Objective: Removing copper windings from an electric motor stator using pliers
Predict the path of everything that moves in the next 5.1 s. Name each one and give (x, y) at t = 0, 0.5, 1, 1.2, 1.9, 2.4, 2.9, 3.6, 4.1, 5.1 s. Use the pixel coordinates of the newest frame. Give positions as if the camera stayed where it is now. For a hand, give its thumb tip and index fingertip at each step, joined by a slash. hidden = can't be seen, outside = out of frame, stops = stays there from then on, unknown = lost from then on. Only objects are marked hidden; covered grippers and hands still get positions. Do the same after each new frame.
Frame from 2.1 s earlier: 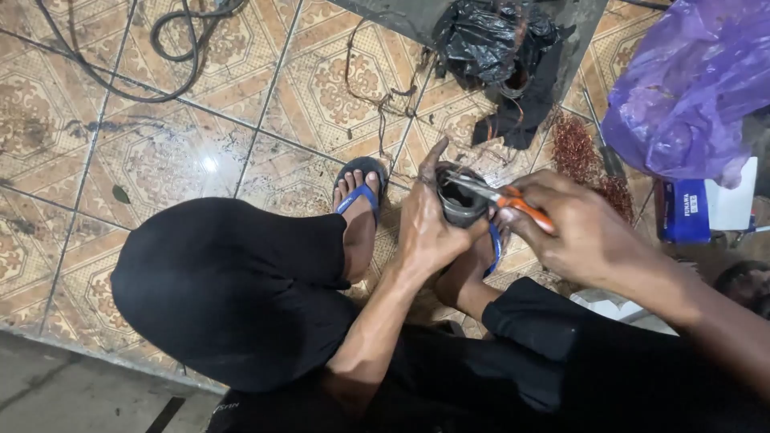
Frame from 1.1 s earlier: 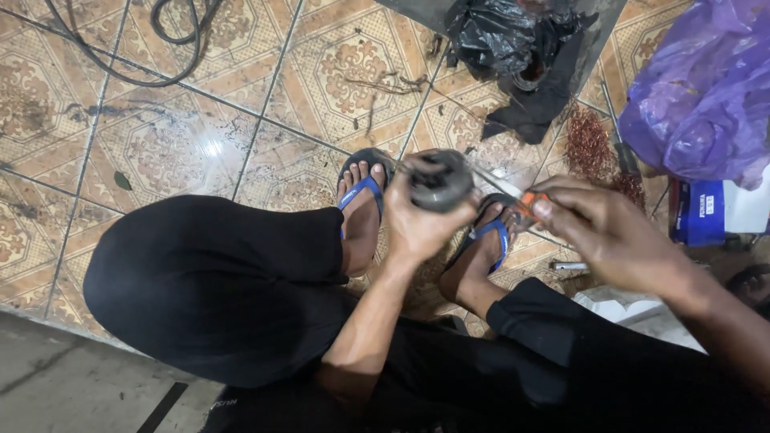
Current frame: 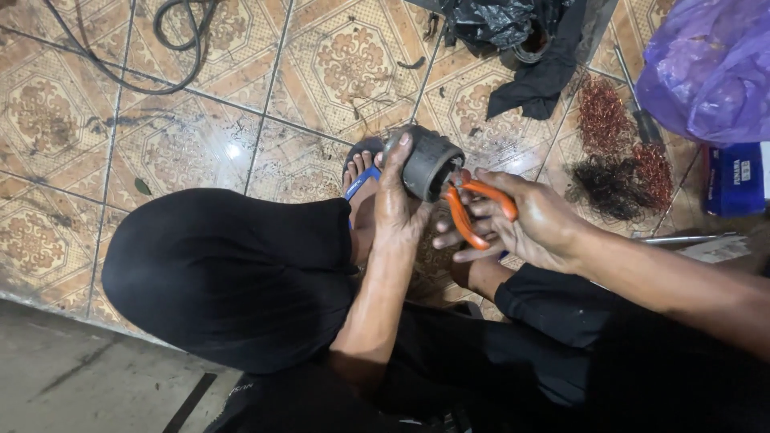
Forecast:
dark cylindrical motor stator: (427, 164) (424, 160) (402, 159) (400, 160) (432, 164) (445, 174) (481, 191) (491, 198) (491, 199) (464, 179)
orange-handled pliers: (463, 192) (466, 196) (463, 210) (496, 195) (480, 193) (562, 189) (546, 187) (543, 197) (538, 202) (635, 172)
left hand: (408, 128)/(421, 133) (409, 132)/(411, 135) (370, 137)/(386, 133) (364, 144)/(389, 127) (408, 145)/(424, 129) (465, 171)/(429, 144) (502, 213)/(494, 149) (513, 227)/(511, 146) (513, 222)/(506, 144) (501, 198)/(468, 159)
right hand: (477, 169)/(454, 206) (471, 170)/(476, 207) (456, 213)/(465, 235) (512, 221)/(497, 187) (497, 201)/(483, 209) (574, 200)/(578, 216) (562, 209)/(550, 171) (553, 214)/(548, 205) (550, 219)/(548, 211) (657, 192)/(645, 198)

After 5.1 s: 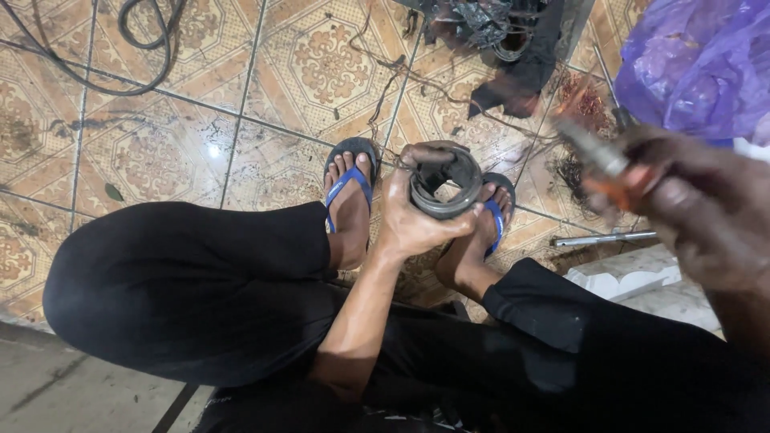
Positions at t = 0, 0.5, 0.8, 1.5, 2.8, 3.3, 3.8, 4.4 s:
dark cylindrical motor stator: (445, 180) (391, 168) (399, 168) (424, 172) (396, 165) (410, 170) stops
orange-handled pliers: (616, 172) (548, 165) (484, 207) (459, 203) (474, 206) (486, 201) (494, 197) (499, 195)
left hand: (483, 200)/(449, 161) (355, 144)/(386, 134) (361, 143)/(393, 136) (403, 143)/(408, 145) (363, 144)/(390, 132) (380, 146)/(395, 137) (380, 146)/(401, 135) (382, 146)/(403, 137)
right hand: (638, 193)/(626, 198) (600, 174)/(543, 185) (516, 202)/(481, 210) (466, 182)/(443, 201) (498, 219)/(478, 222) (495, 232)/(492, 190) (502, 225)/(501, 187) (508, 222)/(510, 188)

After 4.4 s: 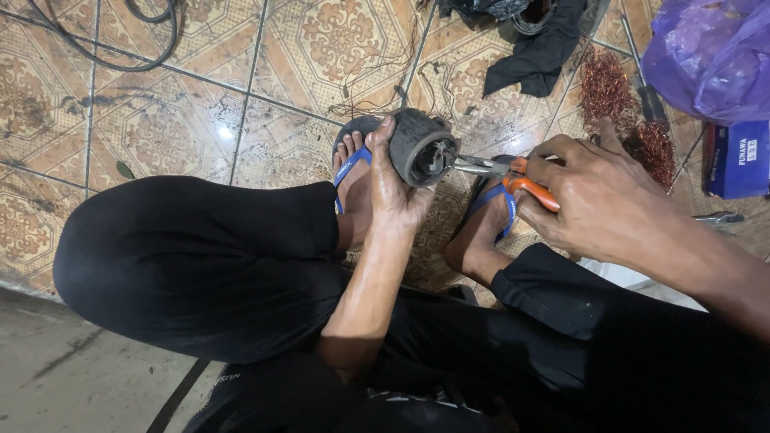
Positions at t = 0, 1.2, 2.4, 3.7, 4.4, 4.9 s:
dark cylindrical motor stator: (421, 147) (439, 156) (491, 177) (454, 152) (423, 144) (432, 149)
orange-handled pliers: (510, 173) (525, 190) (707, 100) (602, 167) (473, 187) (470, 178)
left hand: (389, 121)/(411, 113) (437, 138)/(422, 120) (512, 208)/(506, 127) (482, 164)/(456, 139) (394, 112)/(411, 114) (411, 114)/(407, 122)
right hand: (519, 202)/(523, 166) (532, 195)/(537, 203) (760, 119)/(716, 113) (627, 179)/(603, 202) (488, 171)/(459, 200) (481, 155)/(484, 188)

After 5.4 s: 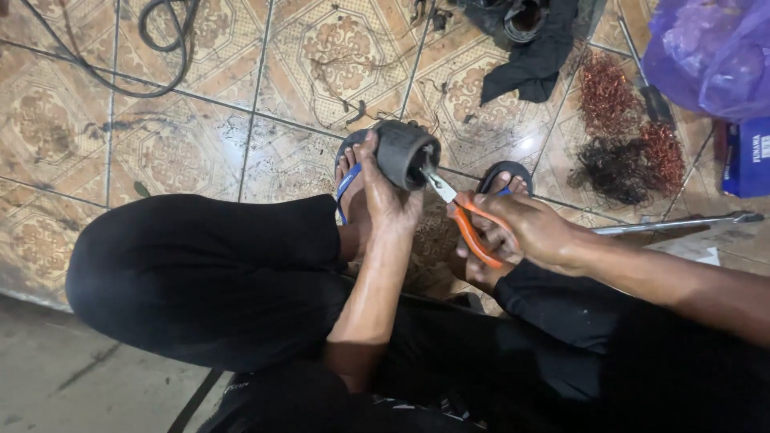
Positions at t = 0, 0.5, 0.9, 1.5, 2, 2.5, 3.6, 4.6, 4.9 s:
dark cylindrical motor stator: (405, 155) (412, 159) (405, 161) (422, 165) (431, 166) (439, 167) (455, 183) (484, 193) (481, 195)
orange-handled pliers: (458, 204) (500, 184) (486, 193) (478, 202) (468, 181) (477, 190) (548, 178) (537, 189) (563, 196)
left hand: (374, 129)/(385, 126) (375, 136)/(406, 126) (377, 134)/(404, 128) (399, 139)/(425, 127) (416, 140)/(431, 130) (430, 145)/(443, 134) (474, 177)/(457, 167) (503, 212)/(500, 164) (504, 216)/(499, 161)
right hand: (467, 197)/(460, 221) (511, 212)/(506, 190) (492, 215)/(497, 206) (489, 227)/(487, 217) (478, 189)/(468, 202) (478, 181)/(477, 212) (556, 206)/(544, 186) (554, 221)/(546, 193) (584, 229)/(564, 200)

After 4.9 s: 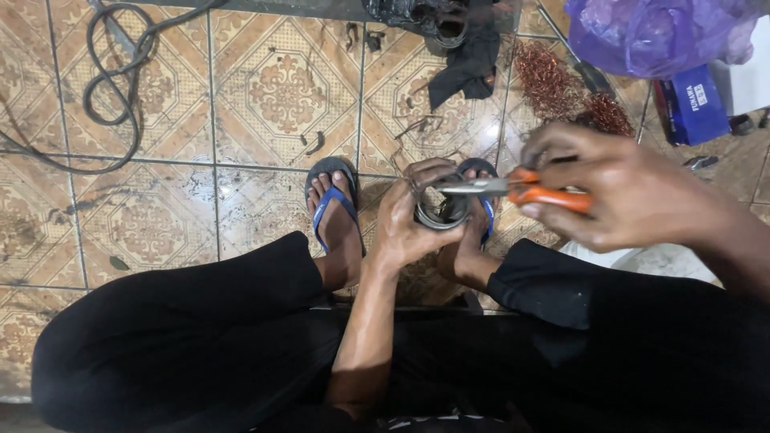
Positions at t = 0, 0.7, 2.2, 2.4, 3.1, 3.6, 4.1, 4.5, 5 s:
dark cylindrical motor stator: (442, 202) (404, 187) (393, 184) (389, 189) (407, 195) (358, 158) (375, 162) (394, 165) (389, 166)
orange-handled pliers: (517, 186) (537, 169) (501, 164) (498, 175) (698, 205) (419, 239) (417, 213) (437, 212) (433, 215)
left hand: (469, 217)/(450, 167) (433, 190)/(415, 160) (369, 158)/(383, 159) (363, 161)/(388, 159) (374, 159)/(414, 160) (319, 131)/(353, 131) (355, 135)/(369, 144) (383, 141)/(388, 152) (375, 141)/(381, 152)
right hand: (544, 214)/(520, 189) (547, 191)/(544, 163) (511, 168)/(501, 193) (508, 178)/(489, 191) (743, 235)/(670, 226) (452, 237)/(421, 245) (444, 206)/(428, 226) (457, 202)/(437, 213) (441, 217)/(437, 244)

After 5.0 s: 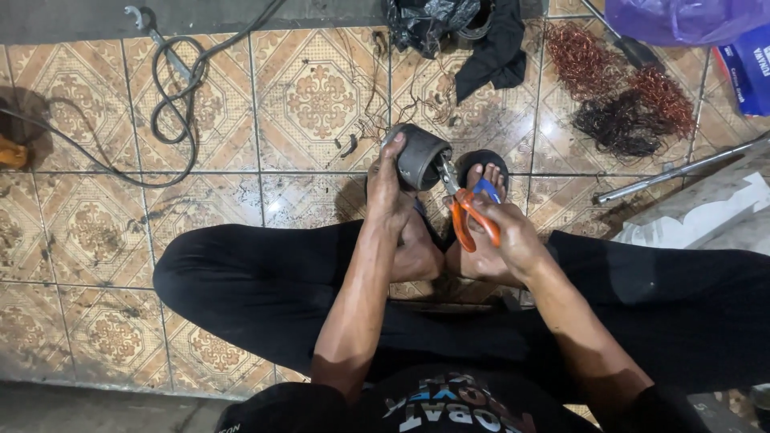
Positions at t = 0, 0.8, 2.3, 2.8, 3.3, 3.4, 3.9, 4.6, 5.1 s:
dark cylindrical motor stator: (417, 156) (431, 161) (412, 149) (427, 159) (455, 163) (459, 163) (427, 162) (461, 177) (460, 181)
orange-handled pliers: (462, 200) (465, 201) (471, 201) (477, 204) (480, 194) (480, 190) (538, 198) (497, 192) (505, 200)
left hand: (402, 132)/(410, 144) (424, 137)/(426, 151) (381, 122)/(410, 136) (401, 127)/(426, 147) (438, 129)/(422, 162) (443, 131)/(449, 152) (458, 167)/(434, 142) (479, 202)/(458, 160) (481, 209)/(458, 167)
right hand: (470, 201)/(468, 228) (478, 188)/(464, 194) (472, 216)/(481, 223) (476, 217)/(487, 221) (495, 186)/(488, 211) (500, 178)/(500, 206) (527, 215)/(531, 210) (494, 210)/(512, 211) (500, 221)/(518, 222)

